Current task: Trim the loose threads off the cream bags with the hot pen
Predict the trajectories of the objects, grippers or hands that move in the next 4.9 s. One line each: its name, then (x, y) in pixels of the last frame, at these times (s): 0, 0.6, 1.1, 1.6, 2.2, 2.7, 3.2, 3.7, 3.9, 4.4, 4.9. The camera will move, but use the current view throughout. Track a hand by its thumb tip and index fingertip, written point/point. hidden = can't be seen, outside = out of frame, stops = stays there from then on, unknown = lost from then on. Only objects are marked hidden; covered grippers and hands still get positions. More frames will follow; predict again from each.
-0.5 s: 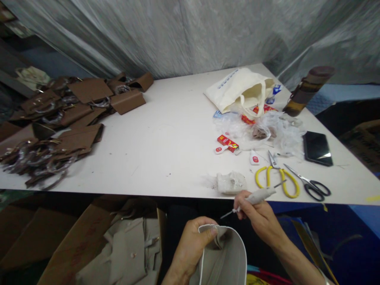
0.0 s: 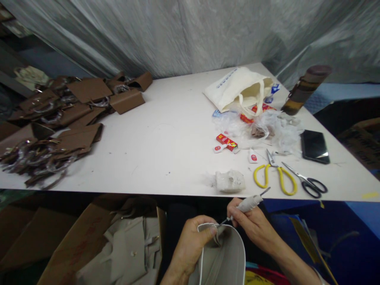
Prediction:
white hot pen with metal tips: (248, 204) (246, 208) (249, 205) (288, 262) outside (210, 279) (205, 268) (218, 249) (225, 251) outside (209, 256)
cream leather bag: (221, 256) (223, 257) (233, 260) (239, 278) outside (163, 259) (168, 254) (173, 251) (173, 263) outside outside
left hand: (220, 229)/(217, 227) (218, 228)/(217, 226) (225, 231)/(227, 232) (232, 242)/(232, 243) (128, 241)/(128, 235) (117, 254)/(116, 247) (130, 253)/(125, 250) (133, 259)/(129, 251) (104, 283)/(111, 267) outside/(171, 267) (175, 279)/(185, 249)
right hand: (229, 207)/(231, 221) (226, 209)/(227, 222) (232, 205)/(232, 218) (264, 233)/(253, 226) (257, 270)/(253, 256) (201, 271)/(196, 260) (204, 261)/(194, 262) (205, 251)/(211, 241) (207, 251)/(218, 238) outside (182, 256)/(197, 244)

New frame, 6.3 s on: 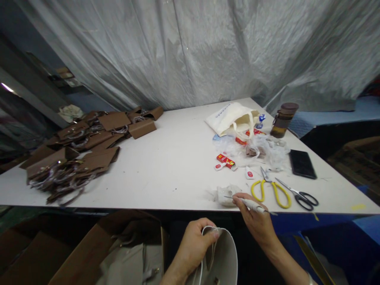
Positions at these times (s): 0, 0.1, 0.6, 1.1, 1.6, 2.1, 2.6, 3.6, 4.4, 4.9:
white hot pen with metal tips: (252, 205) (250, 205) (245, 207) (251, 211) (249, 212) (257, 228) (252, 202) (242, 211) (240, 238) (240, 242)
cream leather bag: (218, 257) (218, 257) (218, 258) (219, 264) (223, 268) (223, 267) (210, 260) (206, 261) (205, 263) (209, 271)
left hand: (219, 234)/(217, 235) (218, 233)/(217, 235) (218, 235)/(219, 234) (221, 237)/(222, 236) (224, 240)/(224, 240) (221, 238)/(221, 239) (212, 225)/(207, 224) (209, 223)/(205, 223) (207, 222)/(203, 221) (209, 228)/(204, 228)
right hand: (235, 199)/(234, 199) (234, 200)/(233, 199) (231, 200)/(229, 200) (235, 208)/(231, 221) (233, 213)/(233, 228) (238, 221)/(233, 233) (237, 197)/(234, 198) (225, 209)/(221, 219) (216, 230)/(213, 234) (224, 227)/(217, 221)

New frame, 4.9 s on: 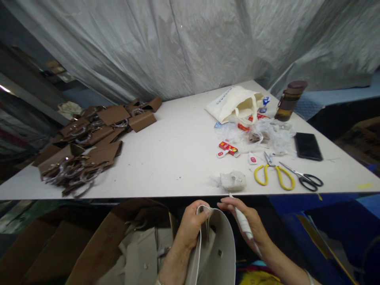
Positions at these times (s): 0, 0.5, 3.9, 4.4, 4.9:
white hot pen with metal tips: (243, 222) (224, 233) (225, 280) outside outside
cream leather bag: (214, 247) (219, 274) hidden hidden hidden
cream leather bag: (141, 255) (141, 255) hidden outside outside
left hand: (213, 211)/(208, 211) (215, 224)/(212, 225) unknown
right hand: (227, 209)/(220, 204) (207, 236)/(214, 228) outside/(192, 252) outside/(259, 275) outside

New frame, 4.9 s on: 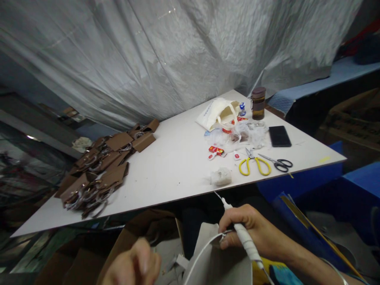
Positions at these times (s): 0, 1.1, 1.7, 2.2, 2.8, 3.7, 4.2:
white hot pen with metal tips: (245, 238) (240, 204) (246, 171) (229, 172) (230, 175) (234, 177) (232, 179)
cream leather bag: (217, 260) (213, 227) (177, 210) (214, 208) (217, 209) (225, 215) (226, 215)
left hand: outside/(132, 283) (212, 210)/(215, 211) (176, 187)/(177, 193) (212, 198)/(213, 200) (213, 199)/(214, 201) (222, 203)/(222, 204) (223, 204)/(224, 206)
right hand: (219, 249)/(222, 243) (225, 198)/(219, 195) (230, 171)/(230, 174) (218, 171)/(219, 174) (218, 174)/(219, 177) (222, 180)/(226, 192) (221, 182)/(228, 195)

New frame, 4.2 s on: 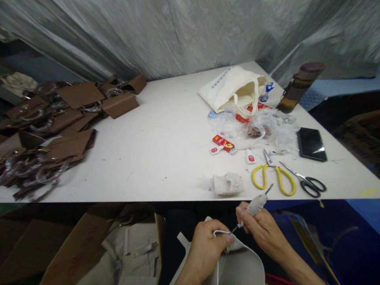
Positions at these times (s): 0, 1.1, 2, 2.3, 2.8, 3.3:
white hot pen with metal tips: (256, 206) (250, 202) (248, 210) (247, 209) (263, 271) (302, 276)
cream leather bag: (237, 260) (222, 252) (225, 257) (225, 258) (229, 267) (234, 281)
left hand: (232, 238)/(232, 239) (218, 225)/(215, 227) (220, 227)/(218, 229) (220, 227)/(218, 228) (224, 230)/(220, 232) (226, 238)/(224, 242)
right hand: (237, 209)/(243, 228) (230, 193)/(229, 194) (227, 210)/(229, 223) (226, 210)/(228, 222) (231, 254)/(234, 261) (262, 242)/(250, 235)

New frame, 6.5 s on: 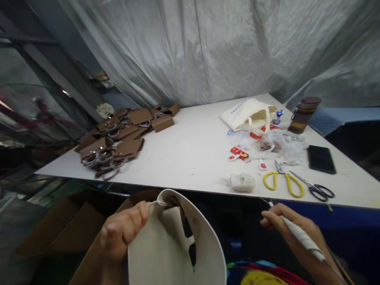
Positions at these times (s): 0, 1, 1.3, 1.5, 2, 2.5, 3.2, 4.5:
white hot pen with metal tips: (300, 234) (252, 257) (266, 245) (262, 244) (262, 226) (279, 202) (261, 187) (266, 188)
cream leather bag: hidden (223, 261) (235, 261) (232, 257) (242, 242) (242, 220) (238, 213) (244, 221)
right hand: (265, 213)/(270, 226) (229, 252)/(230, 239) (232, 239)/(236, 243) (234, 231)/(237, 236) (240, 212)/(239, 218) (256, 188)/(255, 189) (245, 181)/(245, 182) (249, 187)/(249, 200)

